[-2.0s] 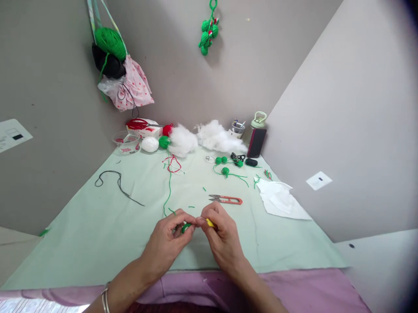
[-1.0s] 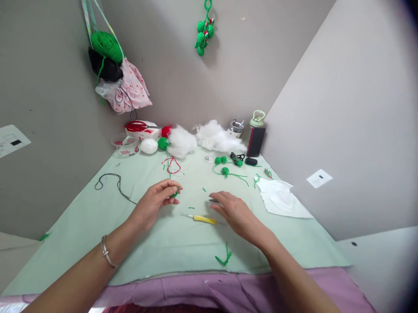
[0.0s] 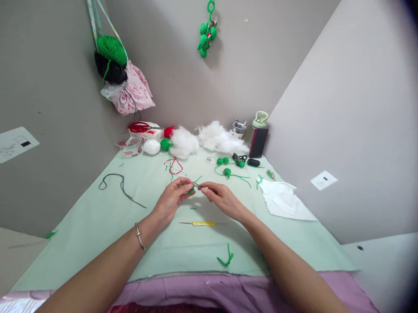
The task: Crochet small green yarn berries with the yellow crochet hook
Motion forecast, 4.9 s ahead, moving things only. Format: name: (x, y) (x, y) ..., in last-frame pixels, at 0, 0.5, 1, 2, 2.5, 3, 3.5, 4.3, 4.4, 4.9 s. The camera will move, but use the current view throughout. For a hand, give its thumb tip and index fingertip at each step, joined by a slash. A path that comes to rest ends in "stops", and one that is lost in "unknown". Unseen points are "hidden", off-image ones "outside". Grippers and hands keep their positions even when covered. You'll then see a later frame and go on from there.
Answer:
small green crocheted ring: (191, 191) (194, 194) (193, 194) (200, 193) (200, 193) (199, 192) (199, 193) (194, 197) (195, 200) (195, 205)
left hand: (195, 184)/(190, 184) (199, 189)/(193, 185) (198, 188)/(192, 185) (201, 191)/(198, 188) (201, 191)/(198, 188) (200, 191)/(198, 188) (200, 191)/(198, 189) (200, 192)/(198, 192) (203, 193)/(201, 196) (214, 204)/(211, 208)
right hand: (202, 188)/(197, 191) (201, 189)/(205, 202) (204, 187)/(203, 184) (202, 192)/(202, 189) (203, 193)/(202, 190) (206, 190)/(204, 186) (209, 193)/(204, 185) (212, 189)/(211, 181) (213, 184)/(214, 177) (195, 162)/(197, 156)

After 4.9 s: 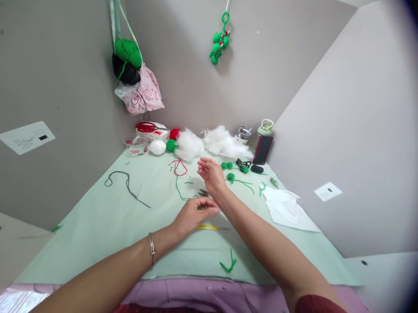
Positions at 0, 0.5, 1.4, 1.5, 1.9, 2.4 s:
small green crocheted ring: (201, 208) (195, 203) (186, 197) (187, 197) (194, 197) (202, 193)
left hand: (220, 208)/(217, 211) (209, 195)/(209, 200) (194, 184)/(197, 186) (192, 180)/(198, 184) (194, 177)/(204, 185) (204, 192)/(201, 190)
right hand: (202, 164)/(204, 159) (199, 165)/(201, 160) (211, 191)/(208, 185) (209, 192)/(206, 186) (195, 202)/(194, 195) (204, 192)/(204, 189)

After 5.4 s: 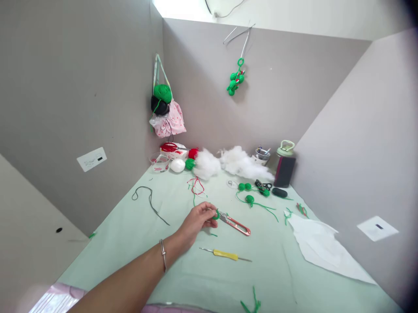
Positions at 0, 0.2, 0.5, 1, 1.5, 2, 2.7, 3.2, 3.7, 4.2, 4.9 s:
small green crocheted ring: (217, 215) (214, 217) (217, 216) (218, 218) (221, 218) (223, 220) (222, 221) (223, 221) (224, 220) (223, 219) (223, 223)
left hand: (219, 211)/(216, 211) (218, 211)/(217, 210) (219, 213)/(217, 211) (222, 214)/(219, 213) (225, 219)/(221, 214) (226, 217)/(220, 217) (226, 216)/(220, 218) (225, 217)/(221, 216) (226, 217)/(221, 218) (226, 217)/(219, 215) (226, 220)/(221, 220)

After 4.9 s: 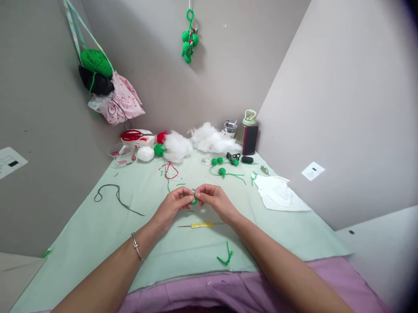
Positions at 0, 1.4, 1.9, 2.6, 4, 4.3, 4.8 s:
right hand: (194, 194)/(196, 197) (210, 183)/(206, 183) (207, 189)/(202, 192) (194, 195)/(194, 202) stops

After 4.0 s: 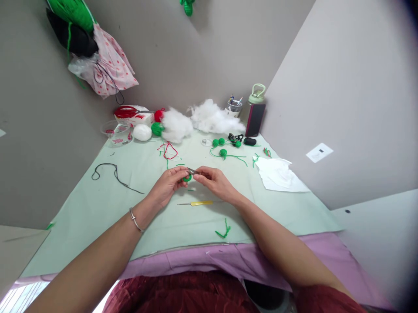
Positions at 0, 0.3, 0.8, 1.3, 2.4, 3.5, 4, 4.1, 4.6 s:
orange thread snips: (199, 174) (201, 172) (200, 173) (211, 169) (200, 178) stops
right hand: (194, 175)/(196, 182) (195, 172)/(196, 178) (194, 173)/(196, 180) (207, 158)/(200, 165) (201, 179)/(195, 167) (202, 172)/(199, 162) stops

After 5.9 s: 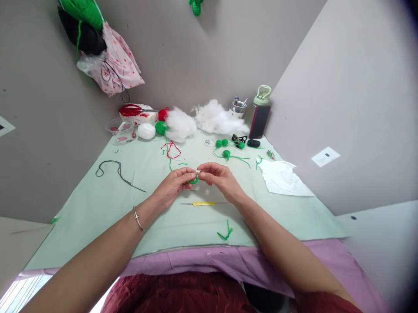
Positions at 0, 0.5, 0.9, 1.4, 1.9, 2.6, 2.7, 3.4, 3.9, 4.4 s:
right hand: (199, 173)/(198, 172) (198, 178)/(198, 182) (205, 168)/(203, 173) (201, 175)/(198, 181) (202, 177)/(200, 185) (204, 177)/(204, 183) (204, 177)/(204, 183) (208, 168)/(206, 165) (208, 174)/(205, 165) (206, 173)/(204, 165)

